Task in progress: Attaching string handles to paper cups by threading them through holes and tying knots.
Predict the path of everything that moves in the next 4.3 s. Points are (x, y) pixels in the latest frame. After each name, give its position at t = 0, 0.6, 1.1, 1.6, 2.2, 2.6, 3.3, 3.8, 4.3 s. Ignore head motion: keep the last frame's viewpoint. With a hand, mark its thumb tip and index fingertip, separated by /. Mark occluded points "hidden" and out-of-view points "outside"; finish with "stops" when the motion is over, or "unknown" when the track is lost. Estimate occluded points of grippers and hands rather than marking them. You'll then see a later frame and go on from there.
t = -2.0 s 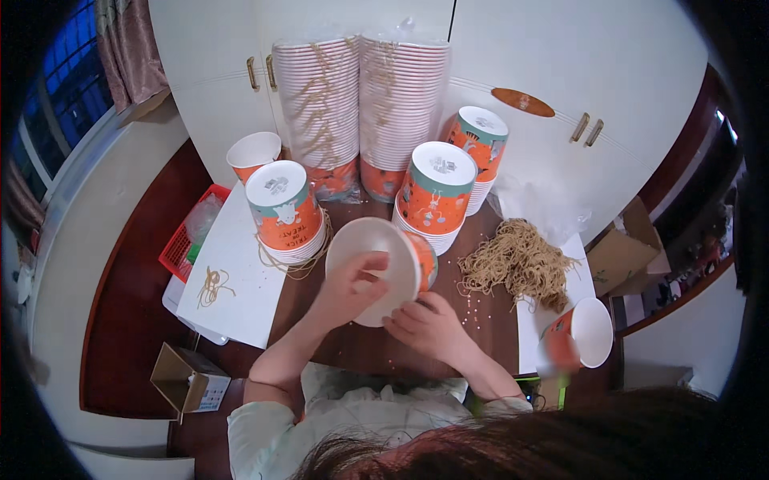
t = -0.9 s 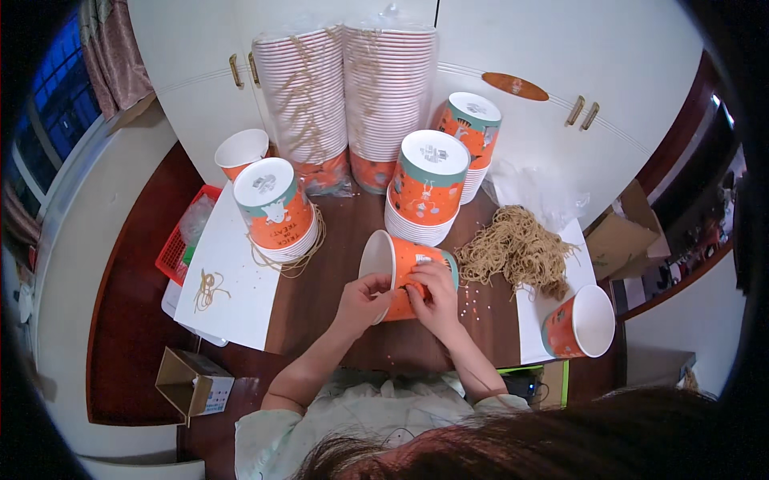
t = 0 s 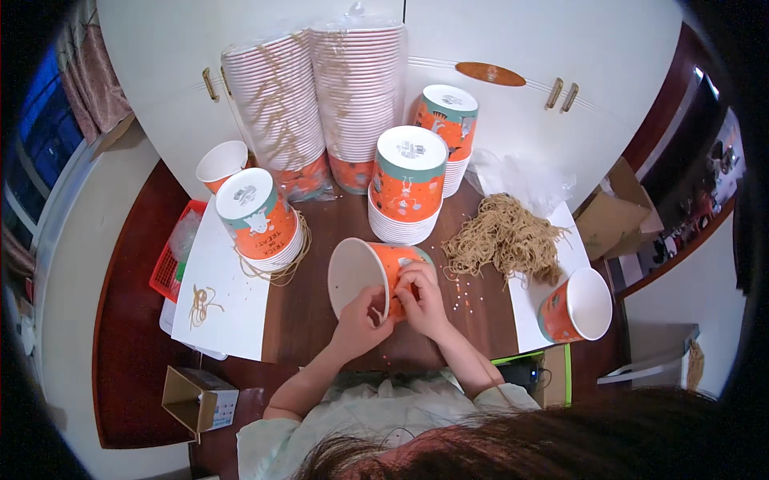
orange and teal paper cup: (380, 280) (358, 277) (381, 277) (382, 280) (397, 286) stops
piece of tan twine: hidden hidden hidden (506, 269) (360, 282) (359, 284) (359, 283) (356, 284) (352, 287)
left hand: (395, 316)/(390, 295) (394, 309)/(400, 289) (382, 289)/(376, 271) (340, 290)/(334, 271) (357, 301)/(347, 278) (356, 301)/(346, 277) (357, 301)/(346, 278) (354, 299)/(347, 278) (344, 291)/(344, 284)
right hand: (399, 289)/(402, 286) (471, 275)/(470, 269) (483, 276)/(486, 276) (533, 266)/(532, 264) (360, 287)/(355, 278) (365, 286)/(361, 282) (362, 283)/(360, 280) stops

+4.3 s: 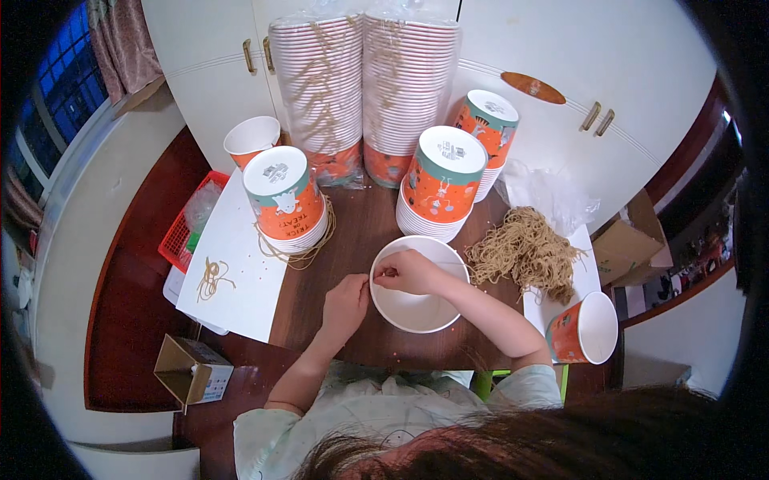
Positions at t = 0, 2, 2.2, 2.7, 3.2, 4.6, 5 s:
piece of tan twine: (374, 280) (369, 285) (373, 258) (370, 264) (369, 264) (371, 275) (373, 275)
left hand: (365, 283)/(366, 276) (368, 270)/(364, 265) (368, 270)/(364, 263) (363, 282)/(361, 269) (359, 273)/(361, 265) (361, 268)/(357, 259) (362, 269)/(357, 261)
right hand: (378, 281)/(378, 275) (372, 303)/(373, 296) (375, 277)/(375, 267) (378, 273)/(379, 269) (379, 273)/(379, 268) (380, 277)/(380, 263) (375, 284)/(374, 266)

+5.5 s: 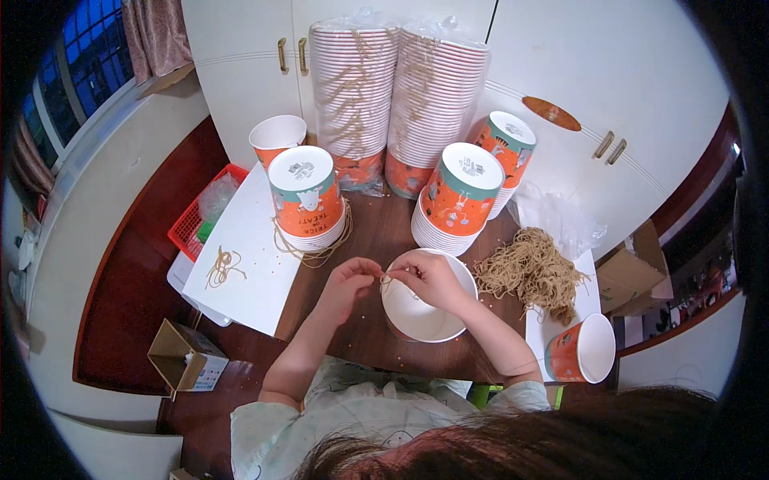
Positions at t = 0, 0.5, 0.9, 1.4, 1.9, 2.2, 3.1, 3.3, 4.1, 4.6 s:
piece of tan twine: (386, 278) (379, 279) (379, 284) (388, 284) (388, 279) (387, 283) (373, 332) (372, 334) (360, 359) (372, 358)
left hand: (375, 278)/(375, 269) (372, 271)/(370, 269) (364, 270)/(364, 268) (383, 286)/(384, 280) (379, 281)/(382, 277) (377, 282)/(380, 278) (359, 312)/(363, 309) (359, 331)/(364, 329) (373, 325)/(374, 326) (379, 326)/(379, 322)
right hand: (393, 275)/(395, 270) (392, 283)/(393, 279) (394, 281)/(395, 278) (396, 282)/(395, 277) (398, 283)/(397, 276) (399, 283)/(398, 277) (369, 367)/(366, 362) (361, 361)/(360, 358) (358, 396)/(358, 393) (375, 395)/(375, 392)

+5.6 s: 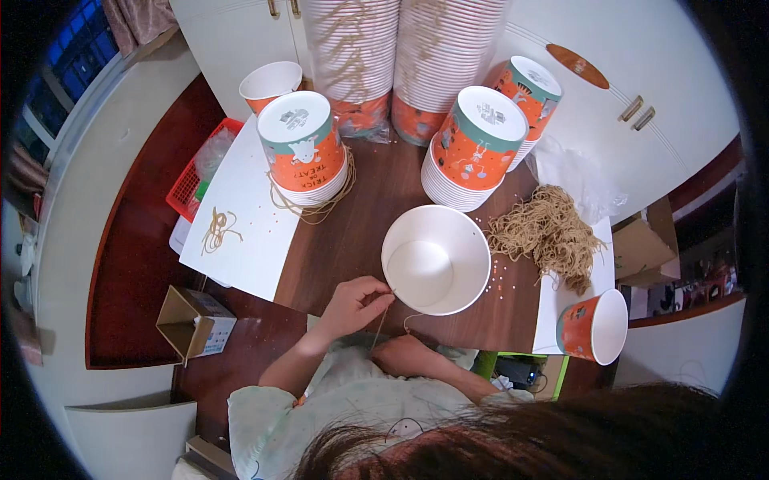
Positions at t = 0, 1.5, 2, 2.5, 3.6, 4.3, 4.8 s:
orange and teal paper cup: (436, 260) (431, 256) (438, 265) (463, 278) (471, 275) (476, 260) (476, 242)
piece of tan twine: (379, 328) (483, 303) (475, 308) hidden (497, 255) (423, 266) (430, 264)
left hand: (388, 298)/(388, 292) (425, 212)/(427, 202) (457, 216)/(455, 208) (413, 255)/(416, 237) (414, 280)/(418, 248) (415, 268)/(421, 257) (420, 262)/(418, 258)
right hand: (379, 362)/(382, 358) (548, 306)/(540, 295) (484, 303)/(480, 306) (443, 273)/(446, 273) (430, 267)/(432, 264) (434, 268)/(435, 267) (442, 262)/(443, 260)

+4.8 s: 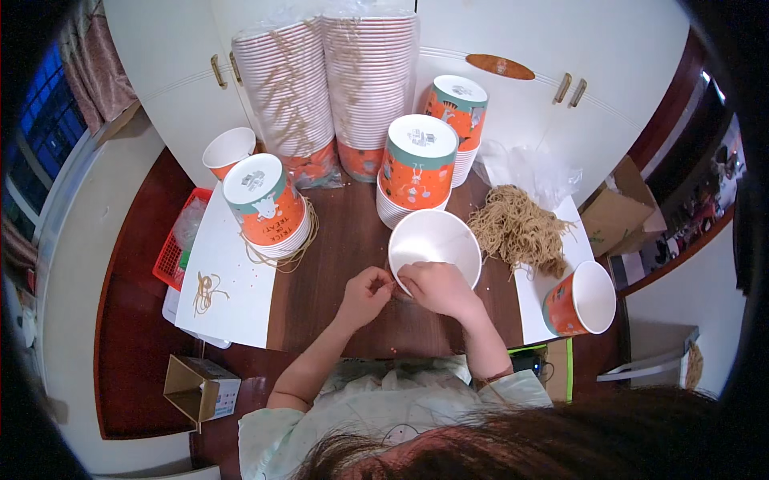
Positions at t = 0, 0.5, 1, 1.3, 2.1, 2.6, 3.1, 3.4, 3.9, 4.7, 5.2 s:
piece of tan twine: (398, 284) (412, 272) (415, 270) (412, 269) (408, 261) (424, 247) (411, 253) (408, 260) (420, 255) (425, 251) (426, 250)
left hand: (389, 285)/(387, 281) (357, 282)/(357, 283) (400, 283)/(402, 270) (401, 280)/(404, 272) (403, 277)/(406, 272) (396, 277)/(399, 274) (389, 275)/(388, 273) (388, 284)/(386, 274) (388, 280)/(382, 264) (382, 290)/(379, 283) (381, 288)/(384, 280)
right hand: (407, 279)/(408, 278) (421, 278)/(420, 271) (428, 273)/(423, 275) (434, 270)/(421, 271) (428, 256)/(413, 255) (406, 284)/(409, 278) (400, 311)/(402, 304) (397, 303)/(398, 289) (400, 290)/(398, 271) stops

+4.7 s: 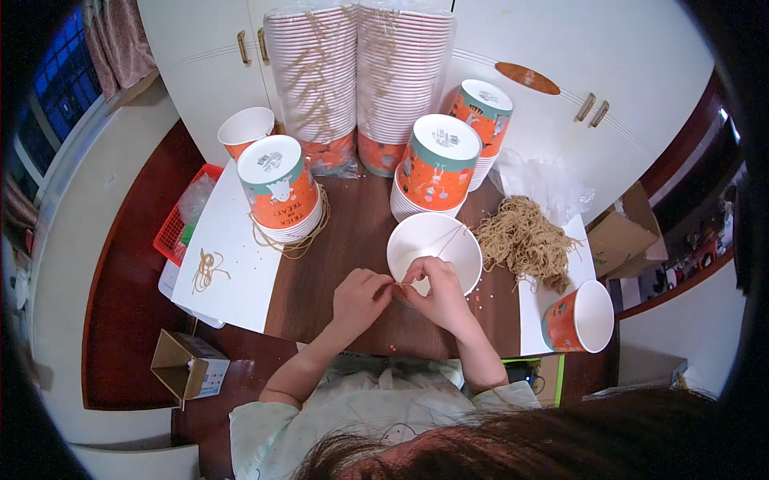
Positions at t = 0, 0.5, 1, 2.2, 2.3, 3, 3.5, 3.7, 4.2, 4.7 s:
piece of tan twine: (437, 252) (439, 252) (439, 252) (443, 255) (443, 255) (417, 278) (413, 275) (406, 281) (395, 298) (396, 298)
left hand: (389, 287)/(387, 279) (389, 285)/(393, 277) (392, 287)/(395, 278) (391, 284)/(396, 282) (392, 285)/(396, 282) (385, 280)/(381, 279) (388, 293)/(384, 292) (382, 287)/(380, 286) (389, 317)/(396, 313) (393, 313)/(396, 313)
right hand: (410, 287)/(413, 272) (410, 288)/(413, 273) (409, 288)/(412, 273) (408, 284)/(407, 277) (408, 283)/(407, 277) (414, 281)/(414, 278) (423, 273)/(425, 272) (417, 284)/(418, 279) (404, 325)/(402, 320) (399, 333)/(395, 327)

